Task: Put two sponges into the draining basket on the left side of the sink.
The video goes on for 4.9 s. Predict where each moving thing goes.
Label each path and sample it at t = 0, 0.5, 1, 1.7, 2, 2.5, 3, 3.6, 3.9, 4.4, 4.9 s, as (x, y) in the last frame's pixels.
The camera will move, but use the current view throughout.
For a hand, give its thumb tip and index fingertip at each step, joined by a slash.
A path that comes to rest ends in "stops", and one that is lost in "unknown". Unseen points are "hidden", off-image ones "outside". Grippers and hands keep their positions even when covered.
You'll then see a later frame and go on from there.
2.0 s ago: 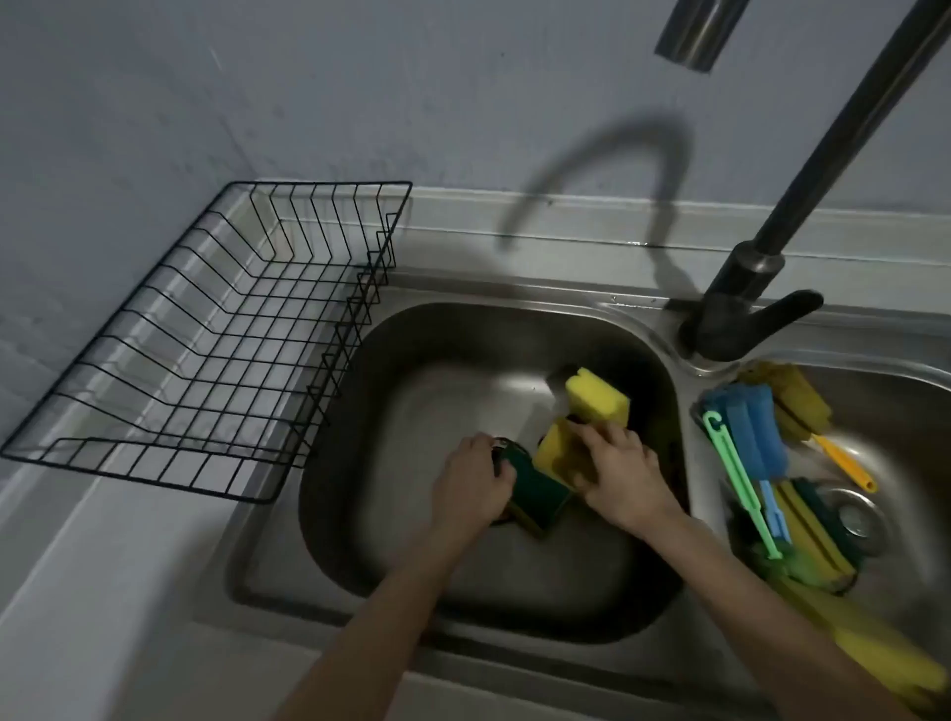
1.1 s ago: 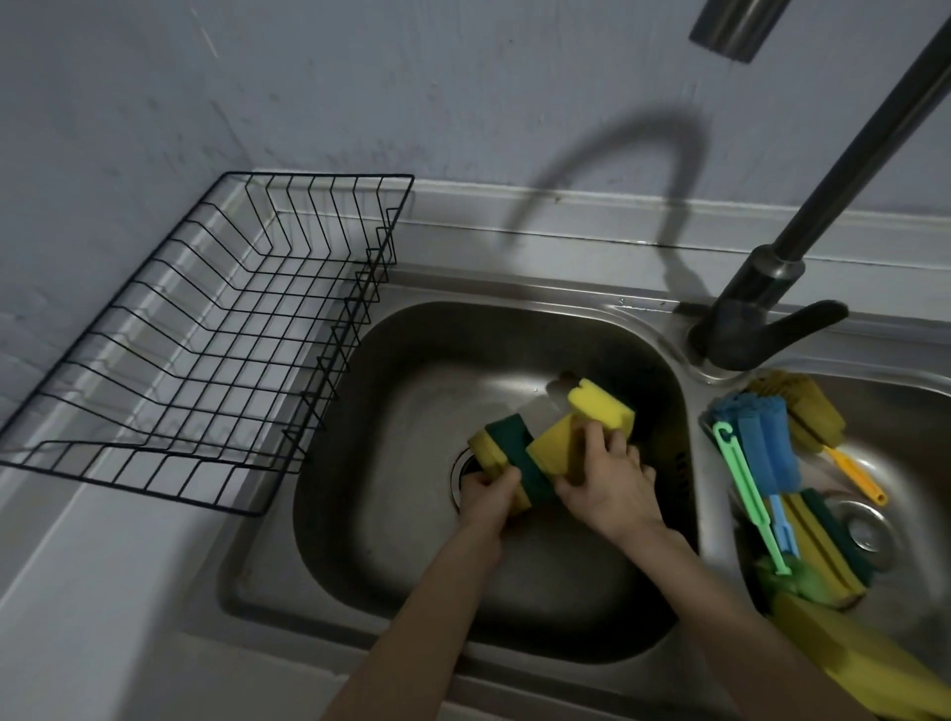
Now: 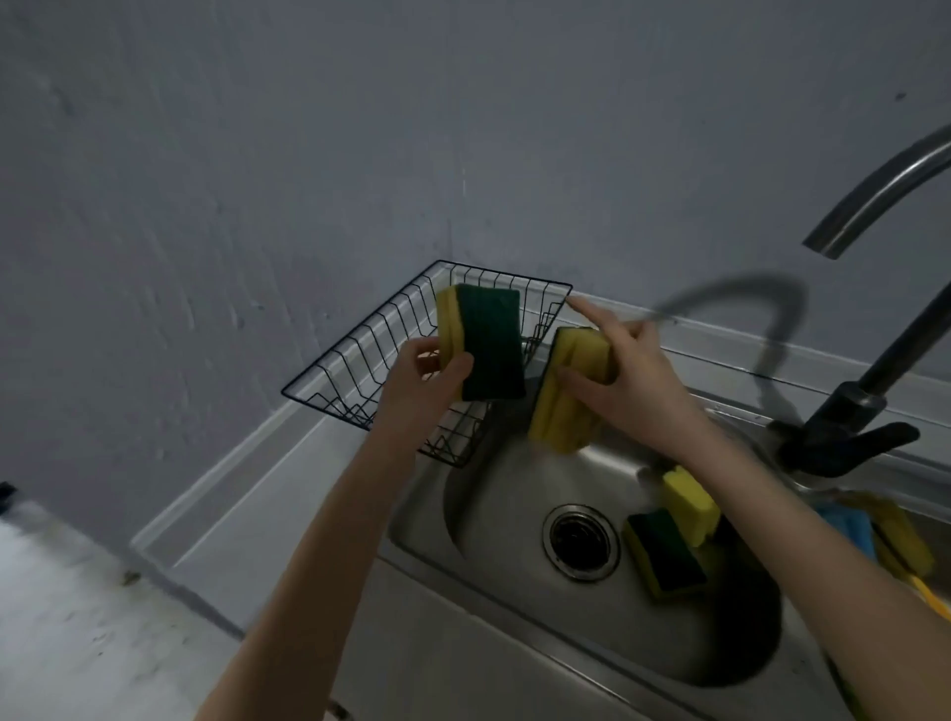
yellow and green sponge: (481, 342) (396, 316) (421, 327) (423, 336) (426, 341) (437, 344) (436, 343) (436, 343) (436, 343) (429, 337) (429, 337)
yellow and green sponge: (572, 389) (483, 293) (469, 302) (460, 317) stops
left hand: (465, 349)/(449, 334) (373, 312)/(362, 308) (401, 315)/(394, 315) (407, 325)/(398, 329) (407, 326)/(388, 323) (429, 337)/(420, 335) (434, 342)/(437, 347) (436, 343)/(443, 349) (431, 342)/(427, 348) (485, 317)/(478, 294) (659, 428)/(645, 386)
right hand: (558, 366)/(566, 296) (483, 289)/(499, 269) (464, 297)/(481, 286) (455, 323)/(467, 310) (458, 307)/(470, 297) (458, 326)/(462, 326) (460, 323)/(461, 320) (460, 321)/(462, 314) (463, 317)/(472, 302) (521, 325)/(531, 285) (698, 441)/(710, 392)

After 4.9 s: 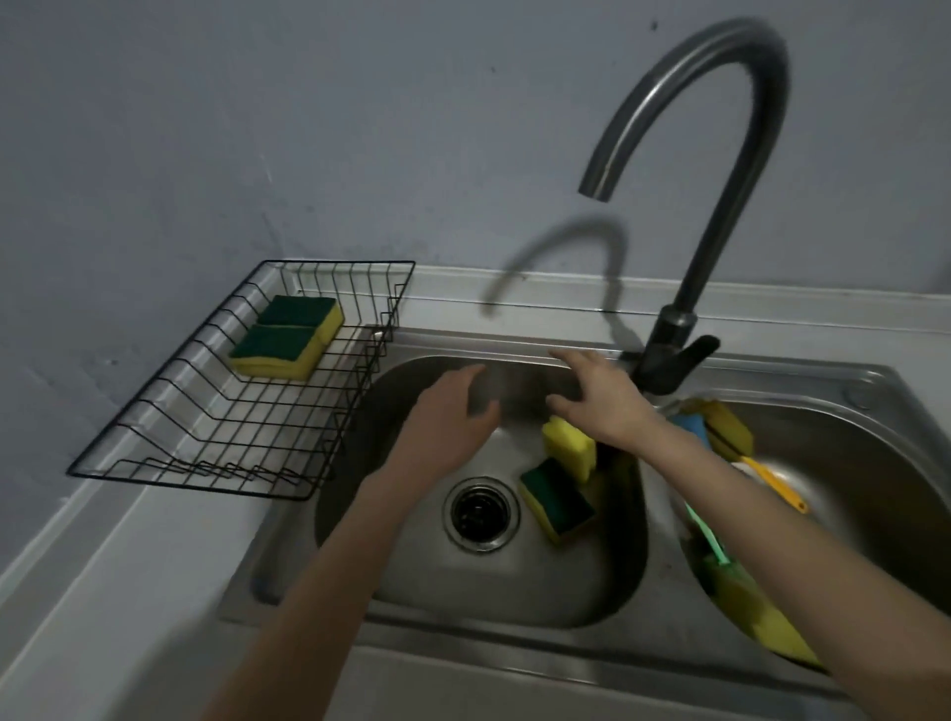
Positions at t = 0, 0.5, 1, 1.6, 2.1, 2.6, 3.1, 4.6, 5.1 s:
yellow and green sponge: (556, 498) (556, 498) (550, 497) (536, 486) (497, 454) (424, 386) (260, 373) (183, 386) (190, 381)
yellow and green sponge: (569, 446) (569, 446) (554, 435) (546, 434) (517, 404) (457, 326) (293, 302) (270, 391) (265, 379)
left hand: (500, 399)/(484, 357) (560, 459)/(535, 436) (563, 505)/(535, 511) (543, 479)/(537, 484) (499, 455)/(483, 449) (409, 393)/(386, 380) (227, 380)/(224, 373) (153, 393)/(158, 385) (157, 390)/(149, 383)
right hand: (545, 397)/(550, 345) (572, 433)/(569, 391) (560, 446)/(565, 406) (550, 453)/(543, 401) (508, 398)/(522, 381) (448, 319)/(462, 294) (279, 312)/(301, 273) (250, 409)/(243, 352) (228, 394)/(236, 334)

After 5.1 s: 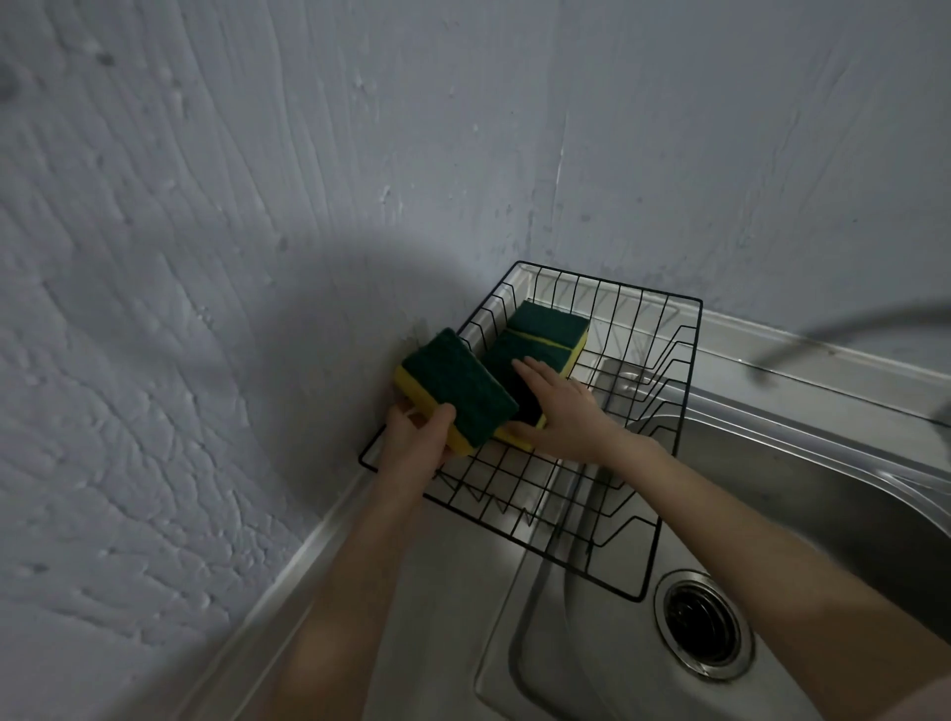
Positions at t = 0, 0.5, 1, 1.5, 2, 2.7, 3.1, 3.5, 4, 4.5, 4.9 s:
yellow and green sponge: (455, 391) (476, 401) (488, 449) (491, 447) (482, 443) (477, 452) stops
left hand: (450, 407)/(427, 388) (479, 417)/(430, 374) (481, 449)/(448, 405) (481, 439)/(470, 427) (479, 447)/(473, 447) (548, 468)/(536, 424) (779, 577)/(746, 510) outside outside outside outside
right hand: (499, 421)/(510, 353) (477, 455)/(501, 356) (486, 482)/(482, 411) (482, 477)/(491, 427) (485, 479)/(491, 431) (589, 484)/(588, 408) (820, 588)/(803, 497) outside outside outside outside

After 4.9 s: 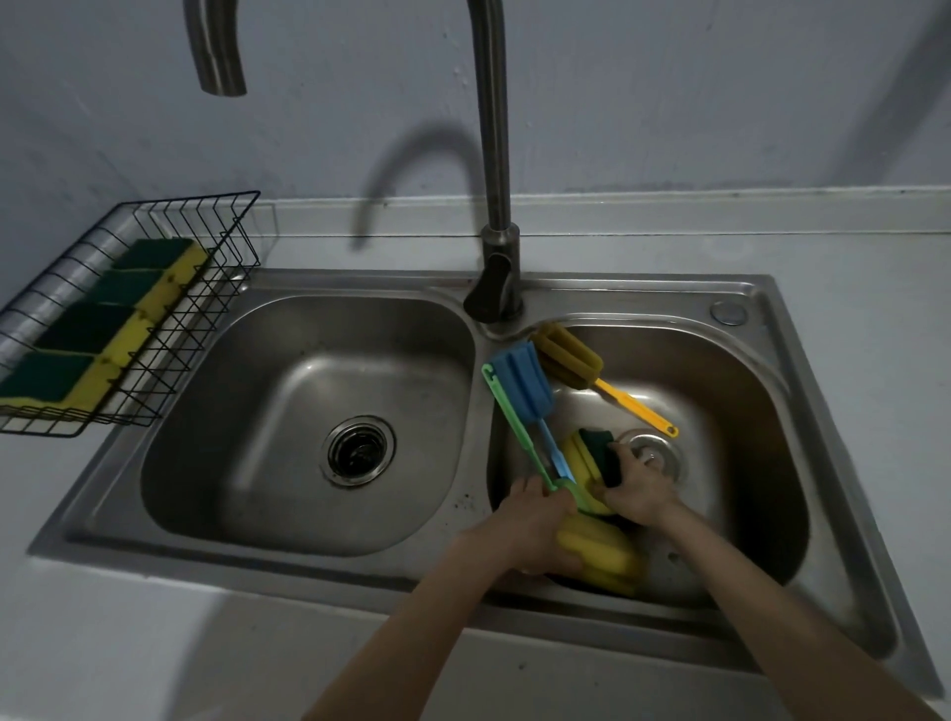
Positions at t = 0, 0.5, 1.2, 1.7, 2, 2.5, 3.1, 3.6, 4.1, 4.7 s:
yellow and green sponge: (597, 551) (568, 488) (439, 441) (270, 399) (156, 386) outside outside (41, 293) (47, 298) (45, 268)
yellow and green sponge: (594, 461) (584, 415) (553, 403) (379, 341) (273, 330) (124, 292) (85, 234) (111, 232) (131, 239) (141, 232)
left hand: (577, 560)/(570, 500) (551, 494)/(545, 438) (403, 448)/(395, 397) (232, 414)/(224, 366) (101, 394)/(98, 348) outside outside outside/(9, 279) (12, 293)/(19, 282) outside/(10, 255)
right hand: (589, 486)/(611, 439) (581, 432)/(611, 399) (536, 413)/(585, 381) (366, 372)/(406, 317) (256, 360)/(300, 295) (117, 315)/(144, 256) (75, 244)/(98, 204) (109, 241)/(118, 216) (134, 250)/(136, 225) (94, 277)/(59, 228)

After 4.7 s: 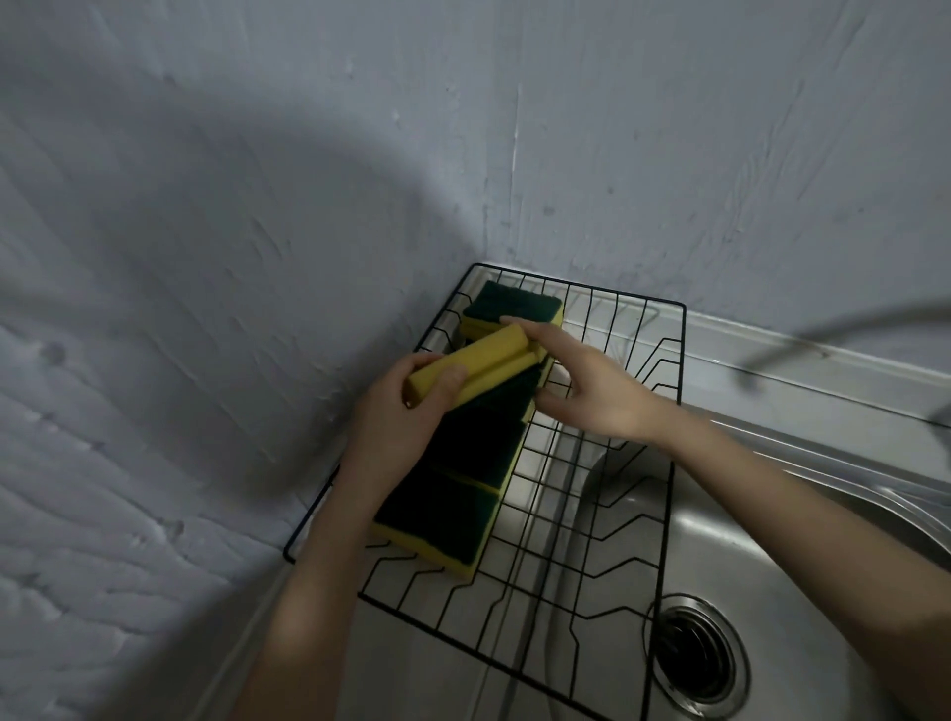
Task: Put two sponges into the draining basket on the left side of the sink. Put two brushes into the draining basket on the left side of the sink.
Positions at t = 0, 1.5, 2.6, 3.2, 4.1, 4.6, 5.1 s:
yellow and green sponge: (475, 369) (495, 363) (480, 356) stops
left hand: (457, 361)/(449, 346) (470, 365)/(452, 327) (682, 509)/(654, 442) outside outside outside outside
right hand: (531, 394)/(502, 320) (515, 345)/(525, 390) (715, 507)/(714, 422) outside outside outside outside

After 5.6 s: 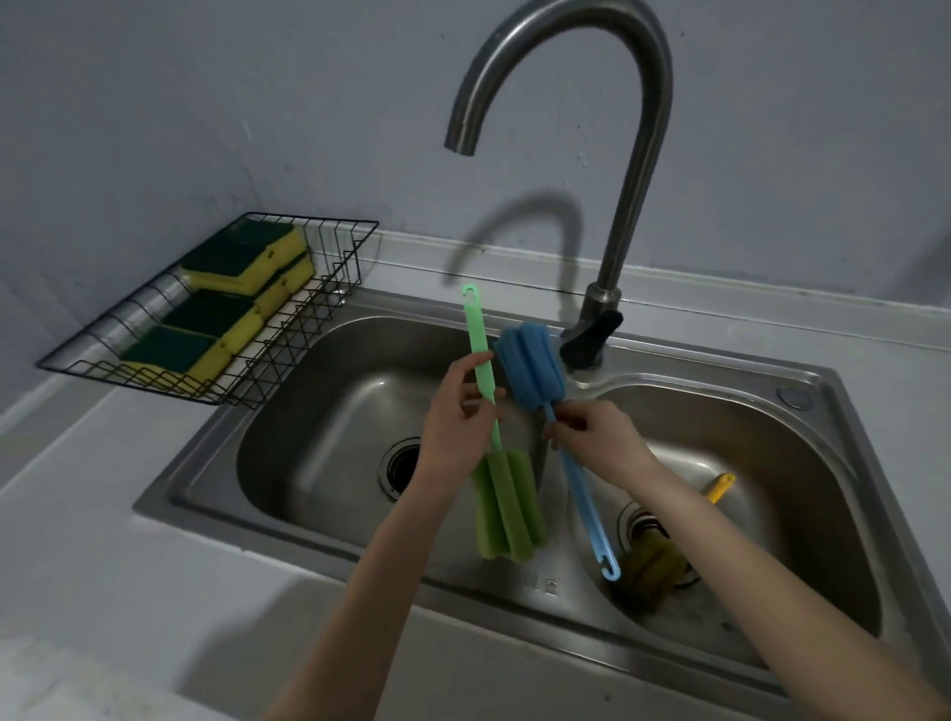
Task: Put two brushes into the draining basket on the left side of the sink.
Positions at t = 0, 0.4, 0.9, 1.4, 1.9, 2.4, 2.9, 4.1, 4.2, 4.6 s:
green sponge brush: (493, 428) (371, 408) (236, 332) (103, 216) (149, 227) (202, 251) (213, 241) (316, 242) (320, 249) (320, 254)
blue sponge brush: (557, 431) (451, 409) (336, 324) (278, 221) (299, 201) (328, 228) (344, 239) (331, 234) stops
left hand: (489, 400)/(496, 354) (373, 383)/(347, 325) (239, 309)/(246, 275) (129, 207)/(132, 176) (179, 224)/(173, 200) (220, 246)/(227, 229) (229, 238)/(241, 221) (305, 262)/(312, 255) stops
right hand: (547, 423)/(538, 419) (437, 400)/(447, 385) (331, 318)/(307, 310) (281, 201)/(251, 219) (283, 180)/(289, 200) (337, 214)/(326, 221) (351, 232)/(346, 238) (353, 227)/(345, 225) (358, 235)/(351, 233) (354, 249)/(353, 249)

